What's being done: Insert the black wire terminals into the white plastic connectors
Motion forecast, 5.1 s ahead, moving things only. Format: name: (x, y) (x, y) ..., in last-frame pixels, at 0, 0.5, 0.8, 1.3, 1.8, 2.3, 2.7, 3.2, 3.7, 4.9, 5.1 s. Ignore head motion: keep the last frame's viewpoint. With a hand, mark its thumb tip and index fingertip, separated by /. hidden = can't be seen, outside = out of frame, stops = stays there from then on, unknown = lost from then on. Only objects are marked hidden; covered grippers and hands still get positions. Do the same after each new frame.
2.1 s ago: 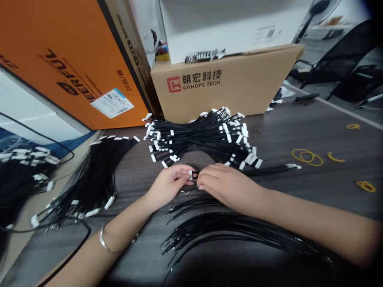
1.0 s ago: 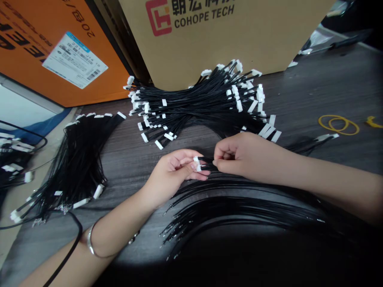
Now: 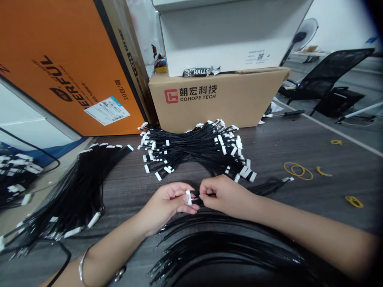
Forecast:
white connector with black wires: (189, 198) (189, 196) (189, 194) (189, 196) (190, 199) (191, 201) (189, 196) (189, 196) (192, 200) (187, 188) (187, 193)
black wire with metal terminals: hidden hidden hidden hidden hidden hidden hidden hidden hidden (186, 230) (228, 215)
left hand: (194, 196)/(194, 192) (194, 196)/(194, 191) (192, 194)/(193, 189) (194, 196)/(195, 191) (195, 198)/(195, 194) (197, 201)/(198, 197) (194, 196)/(194, 190) (194, 197)/(193, 190) (197, 200)/(199, 195) (188, 186)/(187, 184) (189, 191)/(190, 187)
right hand: (205, 200)/(205, 203) (204, 198)/(205, 201) (201, 194)/(203, 198) (205, 198)/(207, 203) (203, 201)/(207, 209) (200, 203)/(204, 211) (204, 184)/(201, 188) (206, 197)/(205, 196) (201, 199)/(205, 198) (183, 230)/(186, 234) (201, 194)/(205, 197)

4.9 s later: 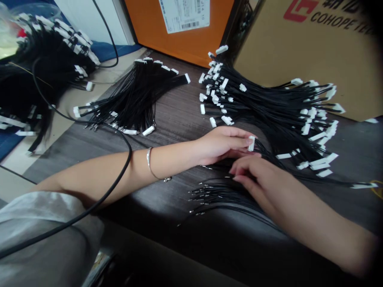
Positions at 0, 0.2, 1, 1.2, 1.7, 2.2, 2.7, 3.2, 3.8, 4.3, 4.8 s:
white connector with black wires: (252, 143) (250, 149) (253, 151) (253, 152) stops
black wire with metal terminals: (239, 178) (316, 189) (305, 180) (305, 182) (302, 182) (301, 181) (300, 182) stops
left hand: (253, 142)/(256, 140) (253, 147)/(258, 144) (259, 154)/(260, 150) (260, 154)/(260, 150) (259, 154)/(258, 151) (262, 154)/(258, 151) (260, 155)/(259, 152) (261, 156)/(258, 152) (259, 156)/(258, 152) stops
right hand: (238, 176)/(236, 181) (279, 155)/(278, 160) (265, 155)/(263, 163) (266, 155)/(263, 163) (266, 157)/(261, 164) (264, 156)/(260, 162) (262, 158)/(258, 163) (261, 156)/(256, 163) (261, 157)/(259, 164) (260, 157)/(258, 164) (261, 157)/(254, 163)

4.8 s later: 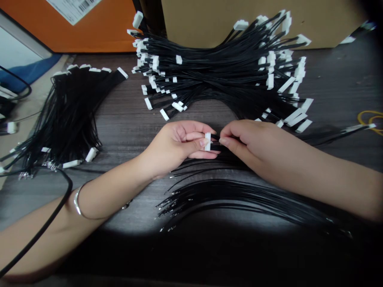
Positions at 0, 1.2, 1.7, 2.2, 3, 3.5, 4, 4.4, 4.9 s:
white connector with black wires: (208, 142) (204, 127) (202, 131) (203, 134) (204, 135) (202, 128) stops
black wire with metal terminals: hidden (207, 175) (278, 133) (273, 137) (274, 139) hidden hidden hidden hidden
black wire with metal terminals: hidden hidden hidden hidden hidden hidden (220, 163) (286, 132) (281, 127)
left hand: (214, 142)/(216, 137) (204, 127)/(206, 121) (204, 131)/(210, 122) (206, 131)/(211, 125) (207, 134)/(213, 127) (202, 127)/(207, 119) stops
right hand: (223, 139)/(221, 147) (195, 175)/(197, 178) (241, 125)/(240, 127) (229, 129)/(230, 135) (230, 133)/(231, 142) (212, 158)/(208, 155) (208, 162)/(206, 167) (245, 120)/(242, 128) (245, 121)/(246, 130)

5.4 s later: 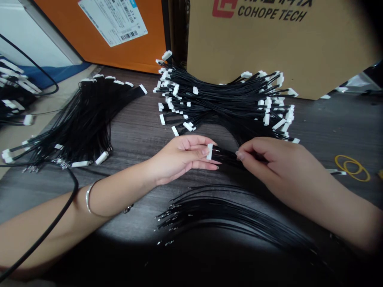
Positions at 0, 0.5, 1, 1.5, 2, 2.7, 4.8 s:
bundle of loose black wires: (232, 213) (232, 213) (232, 213) (232, 213) (232, 213) (232, 213) (249, 215)
left hand: (215, 152)/(217, 147) (215, 153)/(218, 149) (217, 155)/(219, 150) (216, 156)/(220, 151) (215, 156)/(219, 150) (217, 157)/(221, 154) (223, 213)/(230, 203)
right hand: (239, 155)/(239, 163) (237, 155)/(238, 162) (238, 157)/(237, 162) (238, 158)/(238, 164) (235, 158)/(236, 165) (230, 160)/(231, 167) unknown

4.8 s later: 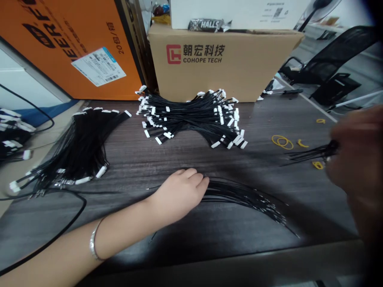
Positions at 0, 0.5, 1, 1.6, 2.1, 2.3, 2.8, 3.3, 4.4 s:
white connector with black wires: hidden (191, 149) (186, 154) stops
black wire with metal terminals: hidden hidden hidden hidden hidden hidden hidden (180, 192) (229, 140)
bundle of loose black wires: (224, 191) (214, 197) stops
left hand: (201, 191)/(207, 184) (193, 151)/(194, 152) (188, 149)/(188, 151) (186, 146)/(184, 151) (186, 144)/(184, 150) (186, 145)/(185, 151) (187, 144)/(184, 150) (187, 144)/(184, 150) (186, 148)/(185, 149)

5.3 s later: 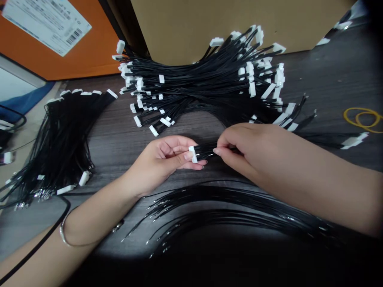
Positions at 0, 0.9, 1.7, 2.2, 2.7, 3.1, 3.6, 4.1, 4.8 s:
black wire with metal terminals: (263, 151) (260, 154) (260, 155) (260, 153) (255, 154) (251, 155) hidden hidden hidden
black wire with metal terminals: hidden hidden hidden hidden hidden hidden hidden (215, 189) (252, 157)
left hand: (200, 156)/(201, 149) (198, 156)/(199, 148) (198, 157)/(201, 150) (199, 156)/(202, 152) (198, 156)/(201, 152) (199, 156)/(201, 153) (195, 154)/(195, 148) (191, 148)/(192, 144) (192, 152)/(193, 144)
right hand: (218, 150)/(225, 161) (222, 149)/(223, 158) (217, 156)/(222, 164) (213, 158)/(212, 163) (213, 157)/(210, 161) (204, 158)/(206, 162) (210, 150)/(213, 155) (203, 191)/(204, 194) (220, 150)/(217, 153)

